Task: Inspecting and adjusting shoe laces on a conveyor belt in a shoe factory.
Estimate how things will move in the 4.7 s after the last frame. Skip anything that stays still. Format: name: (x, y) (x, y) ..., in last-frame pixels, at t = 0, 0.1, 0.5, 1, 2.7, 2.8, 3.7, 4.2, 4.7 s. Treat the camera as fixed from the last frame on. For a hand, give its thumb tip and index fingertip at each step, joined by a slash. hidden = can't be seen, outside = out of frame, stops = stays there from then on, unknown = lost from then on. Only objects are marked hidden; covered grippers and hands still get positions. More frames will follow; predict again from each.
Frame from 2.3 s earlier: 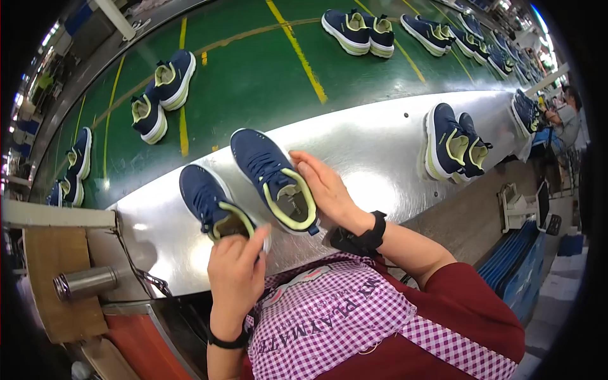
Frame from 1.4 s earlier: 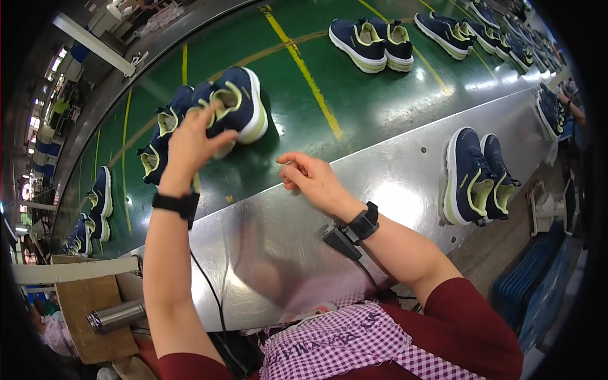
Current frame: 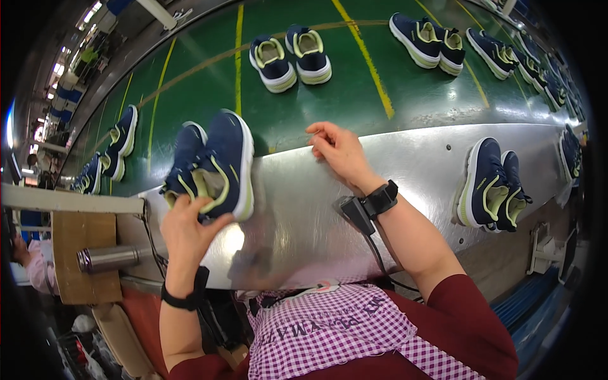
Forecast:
navy sneaker with lime lining: (185, 166) (193, 198) (213, 226) stops
navy sneaker with lime lining: (226, 166) (235, 189) (260, 187) (302, 186) (294, 198) (294, 198) (295, 205) (297, 207) (291, 207)
left hand: (229, 219)/(207, 203) (234, 249)/(216, 231) (281, 248)/(270, 240) (307, 258)/(299, 249) (296, 251)/(308, 243) (294, 250)/(307, 245) (272, 222)/(279, 206) (274, 218)/(291, 209) (267, 220)/(275, 210)
right hand: (314, 139)/(309, 134) (314, 139)/(308, 134) (303, 142)/(298, 129) (303, 148)/(291, 127) (300, 158)/(284, 138) (300, 158)/(284, 138) (286, 161)/(279, 145) (283, 164)/(278, 144) (280, 165)/(272, 148)

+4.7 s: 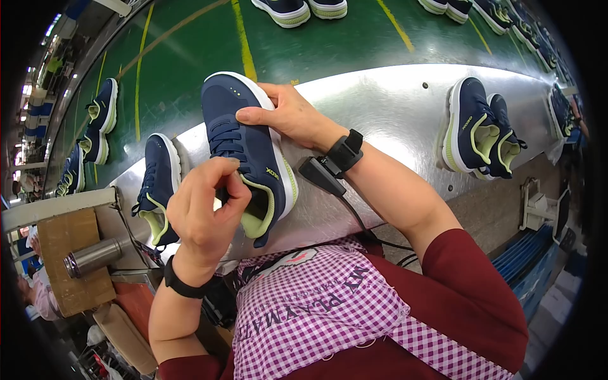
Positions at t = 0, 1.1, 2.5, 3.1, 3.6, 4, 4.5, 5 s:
navy sneaker with lime lining: (249, 155) (244, 159) (239, 160) (238, 159) (234, 160) (235, 164) (233, 168) (231, 168)
left hand: (228, 175)/(231, 160) (217, 190)/(211, 171) (237, 189)/(249, 171) (251, 200)/(259, 185) (249, 224)/(243, 182) (237, 224)/(186, 179) (209, 202)/(199, 179) (196, 204)/(192, 181)
right hand: (237, 115)/(231, 101) (238, 119)/(229, 101) (231, 121)/(224, 102) (227, 123)/(220, 104) (226, 123)/(216, 108) (228, 123)/(216, 109) (229, 126)/(218, 110) (226, 127)/(217, 110)

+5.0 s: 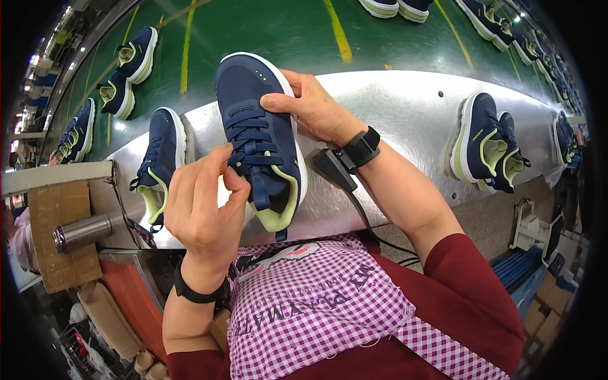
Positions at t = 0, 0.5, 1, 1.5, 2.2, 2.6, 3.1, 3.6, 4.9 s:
navy sneaker with lime lining: (160, 165) (160, 165) (160, 165) (160, 165) (166, 169) (177, 148) (196, 152) (201, 198) (191, 190)
navy sneaker with lime lining: (260, 142) (260, 142) (262, 144) (259, 146) (281, 111) (280, 113) (270, 120) (291, 106) (228, 145)
left hand: (218, 175)/(223, 147) (213, 180)/(209, 142) (254, 139)/(268, 122) (256, 150)/(271, 132) (180, 221)/(147, 204) (203, 210)/(190, 214) (228, 217)/(208, 220) (237, 248)/(208, 239) (177, 223)/(166, 213)
right hand: (262, 101)/(249, 85) (261, 99)/(247, 86) (259, 100)/(248, 86) (255, 106)/(244, 88) (282, 67)/(275, 50) (289, 57)/(276, 47) (280, 69)/(283, 41) (309, 53)/(308, 40) (226, 235)/(225, 230)

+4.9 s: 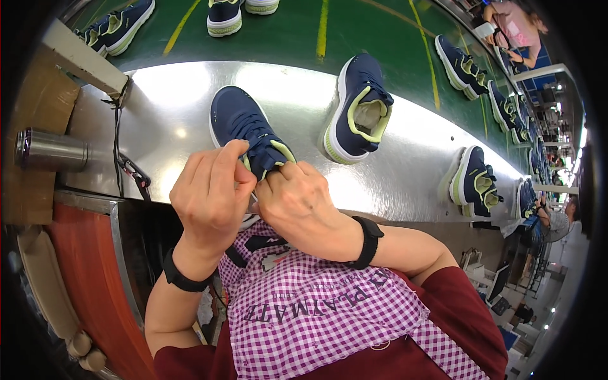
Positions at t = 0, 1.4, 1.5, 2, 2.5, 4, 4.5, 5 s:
navy sneaker with lime lining: (249, 138) (257, 147) (254, 146) (248, 164) (246, 164) (244, 163) stops
left hand: (229, 165)/(243, 143) (253, 175)/(235, 132) (238, 172)/(230, 133) (221, 193)/(196, 151) (231, 191)/(208, 160) (232, 193)/(210, 171) (234, 194)/(219, 165) (243, 193)/(206, 154)
right hand: (269, 201)/(274, 194) (294, 173)/(296, 133) (278, 191)/(280, 145) (264, 164)/(265, 158) (269, 160)/(275, 155) (267, 166)/(272, 162) (289, 148)/(291, 125) (267, 213)/(272, 150)

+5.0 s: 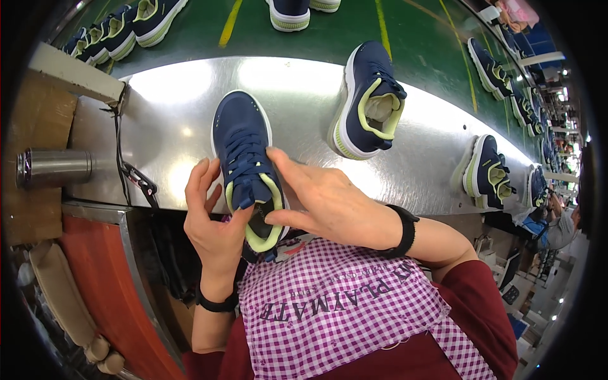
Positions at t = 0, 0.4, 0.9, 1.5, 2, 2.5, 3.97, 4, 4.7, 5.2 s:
navy sneaker with lime lining: (248, 171) (269, 162) (329, 74) (334, 69) (334, 69) (334, 69) (334, 69) (334, 69) (306, 61) (462, 25)
navy sneaker with lime lining: (369, 100) (369, 100) (360, 95) (360, 95) (379, 98) (382, 96) (440, 93) (413, 92) (394, 98) (491, 61)
left hand: (252, 197)/(210, 161) (288, 250)/(263, 227) (303, 169)/(330, 122) (321, 185)/(338, 171) (365, 175)/(346, 111) (329, 158)/(337, 104) (359, 127)/(387, 110) (358, 129)/(389, 109) (319, 185)/(318, 135) (458, 66)/(448, 38)
right hand: (278, 218)/(279, 152) (406, 78)/(400, 67) (378, 56)/(371, 49) (379, 57)/(351, 39) (386, 64)/(357, 40) (376, 61)/(352, 35) unknown

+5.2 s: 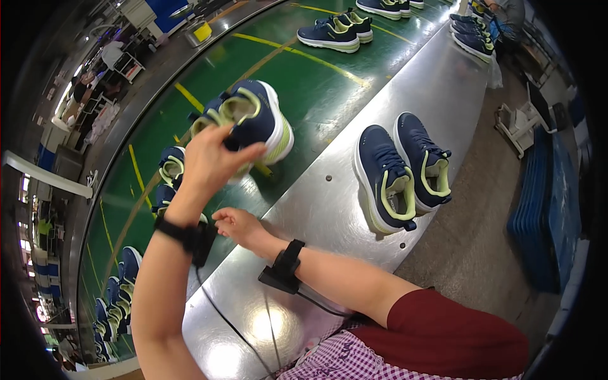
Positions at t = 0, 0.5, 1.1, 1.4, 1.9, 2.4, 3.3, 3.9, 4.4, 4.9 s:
navy sneaker with lime lining: (217, 125) (235, 125) stops
navy sneaker with lime lining: (166, 198) (166, 198) (171, 188) (156, 188) (178, 293) (171, 330) (171, 330) (171, 330) (171, 330) hidden
navy sneaker with lime lining: (173, 165) (173, 165) (190, 162) (189, 169) (214, 270) (206, 292) (204, 295) (201, 298) (197, 302) (193, 299)
left hand: (261, 151)/(235, 135) (219, 201)/(203, 177) (205, 181)/(184, 170) (216, 212)/(198, 206) (248, 316)/(227, 302) (217, 340)/(203, 335) (210, 327)/(194, 321) (215, 339)/(214, 331) (194, 329)/(189, 320) (211, 335)/(209, 328)
right hand: (217, 222)/(216, 221) (219, 240)/(215, 231) (215, 231)/(212, 226) (229, 194)/(232, 179) (197, 238)/(191, 239) (191, 264)/(184, 256) (187, 268)/(181, 264) (185, 272)/(180, 266) (181, 276)/(176, 266) (178, 282)/(172, 267)

